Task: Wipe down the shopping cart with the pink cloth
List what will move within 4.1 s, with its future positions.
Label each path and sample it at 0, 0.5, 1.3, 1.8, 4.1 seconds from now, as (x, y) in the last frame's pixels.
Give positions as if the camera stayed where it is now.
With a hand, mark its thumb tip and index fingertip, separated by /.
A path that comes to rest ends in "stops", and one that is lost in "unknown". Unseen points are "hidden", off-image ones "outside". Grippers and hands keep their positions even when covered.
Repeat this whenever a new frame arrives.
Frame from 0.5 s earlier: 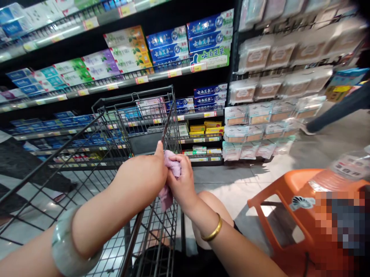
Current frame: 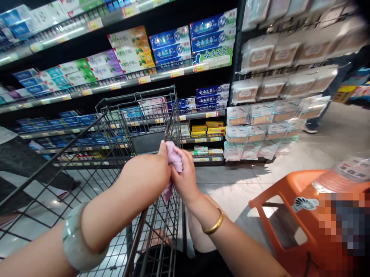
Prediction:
black wire shopping cart: (113, 171) (110, 169) (119, 177) (126, 170) (124, 181)
pink cloth: (173, 163) (173, 144) (174, 136) (174, 127) (180, 159)
right hand: (173, 169)/(175, 153) (173, 149)/(173, 136) (174, 138)/(174, 127) (174, 132)/(173, 123) (180, 159)/(180, 151)

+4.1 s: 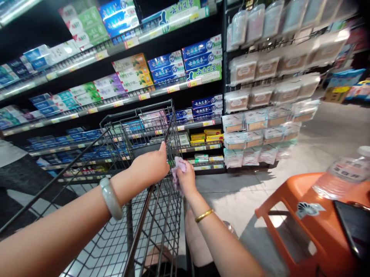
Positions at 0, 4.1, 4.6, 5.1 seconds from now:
black wire shopping cart: (124, 192) (76, 214) (72, 220) (63, 230)
pink cloth: (179, 168) (122, 200) (111, 196) (119, 196)
left hand: (165, 163)/(163, 142) (85, 216)/(81, 207) (41, 234)/(23, 263) unknown
right hand: (179, 169)/(178, 161) (119, 213)/(115, 204) (117, 199)/(112, 194) (126, 197)/(117, 198)

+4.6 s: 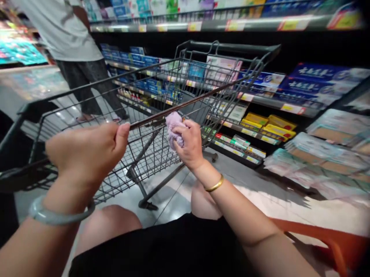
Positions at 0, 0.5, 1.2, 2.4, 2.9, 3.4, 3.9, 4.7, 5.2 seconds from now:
black wire shopping cart: (145, 131) (142, 136) (135, 147) (167, 125) (157, 127) (158, 124) (165, 122) (190, 119) (194, 122)
pink cloth: (175, 129) (187, 134) (200, 147) (248, 137) (226, 154) (223, 167) (250, 153) hidden hidden
right hand: (178, 135)/(177, 127) (191, 139)/(187, 135) (211, 151)/(205, 149) (248, 145)/(244, 141) (230, 161)/(225, 158) (212, 180)/(209, 176) (249, 169)/(244, 163) outside unknown

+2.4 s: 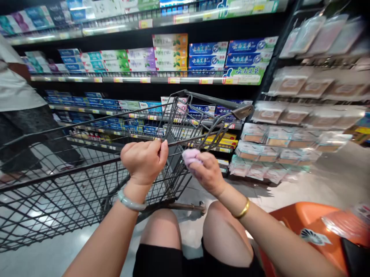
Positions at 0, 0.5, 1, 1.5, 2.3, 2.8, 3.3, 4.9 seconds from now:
black wire shopping cart: (119, 169) (109, 174) (110, 171) (114, 169) (132, 163) (132, 166) (124, 170) (111, 169)
pink cloth: (192, 158) (182, 177) (185, 188) (191, 172) (262, 124) (277, 135) (206, 137) (213, 139)
left hand: (165, 144)/(159, 153) (163, 145)/(157, 155) (157, 147)/(150, 159) (159, 145)/(157, 151) (207, 142)/(201, 151) (203, 147)/(197, 158) (202, 149)/(196, 157) (204, 153)/(198, 158)
right hand: (195, 165)/(190, 163) (188, 181)/(182, 180) (178, 204)/(175, 201) (193, 184)/(188, 181) (257, 136)/(257, 129) (287, 132)/(277, 131) (221, 142)/(216, 138) (202, 136)/(194, 138)

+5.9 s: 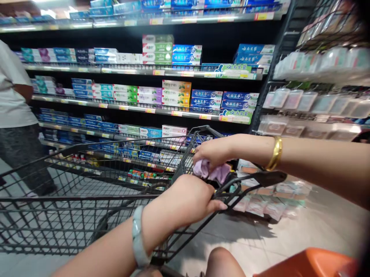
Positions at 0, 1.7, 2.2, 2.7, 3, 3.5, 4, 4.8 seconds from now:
black wire shopping cart: (127, 200) (143, 176) (144, 174) (143, 186) (142, 189) (146, 192) (168, 197) (197, 195)
pink cloth: (210, 170) hidden (193, 151) (203, 158) (211, 165) (257, 163) (270, 173) (303, 178)
left hand: (226, 207)/(206, 201) (217, 192)/(201, 198) (218, 194)/(198, 196) (214, 193)/(198, 194) (216, 193)/(197, 194) (215, 192)/(197, 194) (266, 175)/(243, 174) (261, 178)/(254, 187)

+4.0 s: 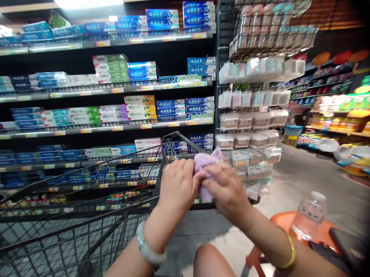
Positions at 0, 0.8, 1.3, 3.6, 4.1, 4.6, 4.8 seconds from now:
black wire shopping cart: (113, 219) (137, 210) (141, 203) hidden hidden (144, 193) (143, 194)
pink cloth: (207, 169) (224, 168) (206, 161) (201, 160) (200, 161) (199, 158) (198, 152)
left hand: (203, 172)/(192, 174) (200, 176)/(199, 184) (197, 187)/(198, 194) unknown
right hand: (209, 178)/(201, 174) (219, 164)/(214, 167) (210, 162)/(205, 167) (212, 155)/(203, 164) (210, 153)/(201, 162) (210, 152)/(201, 160) (208, 148)/(200, 157)

